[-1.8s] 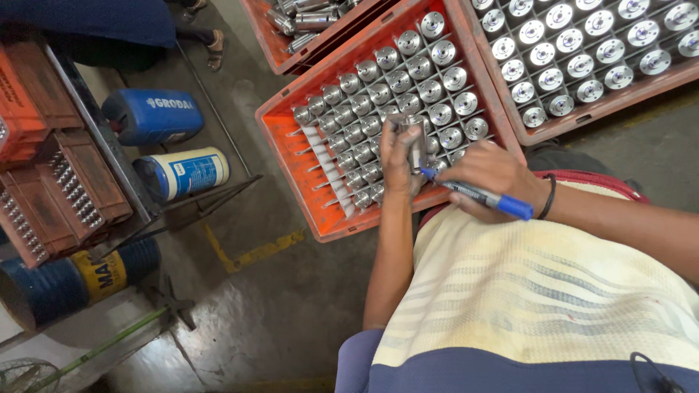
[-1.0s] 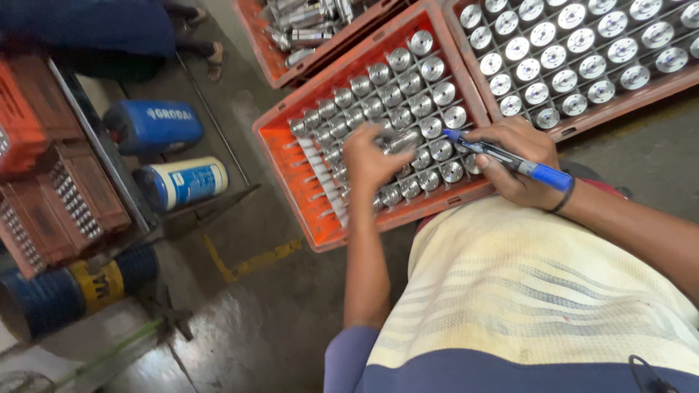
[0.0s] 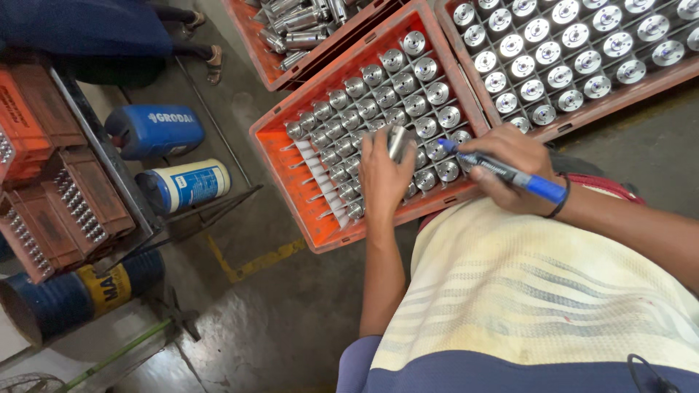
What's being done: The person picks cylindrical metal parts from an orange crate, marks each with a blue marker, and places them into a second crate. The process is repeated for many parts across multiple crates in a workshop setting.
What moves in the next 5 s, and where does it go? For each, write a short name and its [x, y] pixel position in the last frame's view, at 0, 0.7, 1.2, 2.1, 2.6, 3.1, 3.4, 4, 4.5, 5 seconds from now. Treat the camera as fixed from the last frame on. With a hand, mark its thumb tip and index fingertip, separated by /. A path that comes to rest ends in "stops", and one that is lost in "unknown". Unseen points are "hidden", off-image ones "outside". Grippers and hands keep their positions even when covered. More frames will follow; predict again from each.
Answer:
blue marker: [505, 172] [493, 196] [501, 181] [504, 191] [511, 182] [531, 160] [532, 157] [501, 177] [520, 157] [523, 153]
cylindrical metal part: hidden [407, 129] [425, 142] hidden hidden hidden hidden hidden hidden hidden
cylindrical metal part: [449, 117] [449, 117] [449, 117] [422, 124] [434, 141] [441, 118] [449, 115] stops
cylindrical metal part: [437, 93] [437, 93] [437, 93] [437, 93] [437, 93] [437, 93] [435, 94] [427, 127] [427, 103] [438, 91]
left hand: [409, 142]/[395, 128] [395, 122]/[412, 106] [421, 124]/[421, 113] [409, 115]/[420, 95] [431, 121]/[429, 112] [453, 118]/[431, 105] [442, 101]/[418, 93] [412, 105]/[431, 100] [437, 106]/[422, 94] [403, 114]/[393, 95]
right hand: [472, 170]/[464, 152] [470, 179]/[461, 163] [467, 183]/[460, 166] [481, 176]/[474, 158] [476, 181]/[470, 166] [501, 152]/[496, 135] [502, 150]/[498, 133] [470, 176]/[461, 158] [487, 154]/[483, 135] [487, 151]/[482, 133]

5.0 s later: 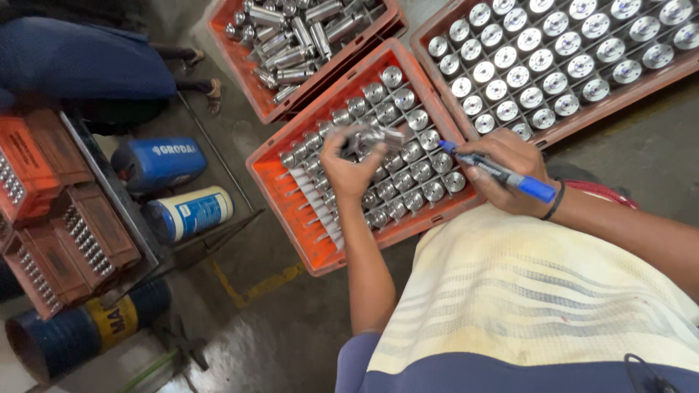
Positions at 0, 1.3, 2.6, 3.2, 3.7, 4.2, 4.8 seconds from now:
blue marker: [498, 172] [491, 175] [458, 199] [469, 171] [455, 184] [452, 191] [473, 163]
cylindrical metal part: [378, 138] [399, 142] hidden hidden hidden hidden hidden
cylindrical metal part: hidden hidden [397, 164] [380, 146] hidden hidden hidden
cylindrical metal part: hidden hidden hidden hidden [351, 141] [395, 153] hidden
left hand: [387, 141]/[377, 124] [417, 144]/[387, 138] [392, 149]/[390, 138] [386, 147]/[372, 137] [335, 142]/[347, 121] [388, 137]/[383, 116] [401, 118]/[373, 106]
right hand: [465, 172]/[459, 156] [467, 172]/[457, 157] [437, 196]/[426, 183] [444, 172]/[436, 155] [433, 181]/[421, 167] [432, 186]/[421, 172] [445, 162]/[437, 147]

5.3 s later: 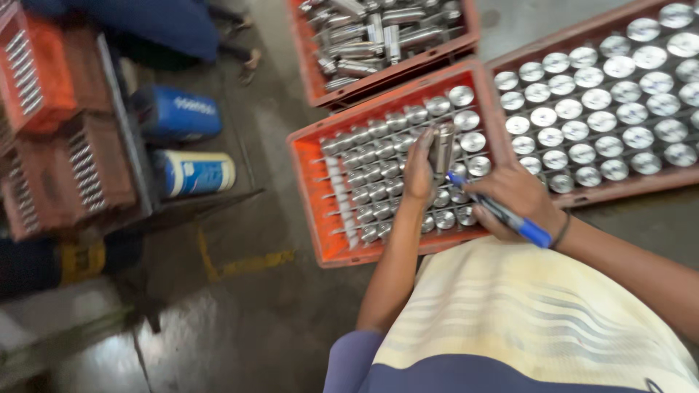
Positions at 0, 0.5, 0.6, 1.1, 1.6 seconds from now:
blue marker: [499, 211] [511, 203] [499, 214] [524, 191] [510, 204]
cylindrical metal part: [466, 120] [466, 120] [466, 120] [463, 121] [454, 143]
left hand: [424, 131]/[443, 124] [441, 146]/[446, 135] [437, 140]/[442, 133] [470, 133]/[446, 116] [439, 122]/[459, 121]
right hand: [479, 207]/[473, 188] [482, 202]/[476, 186] [480, 206]/[475, 190] [499, 186]/[498, 167] [487, 196]/[484, 180]

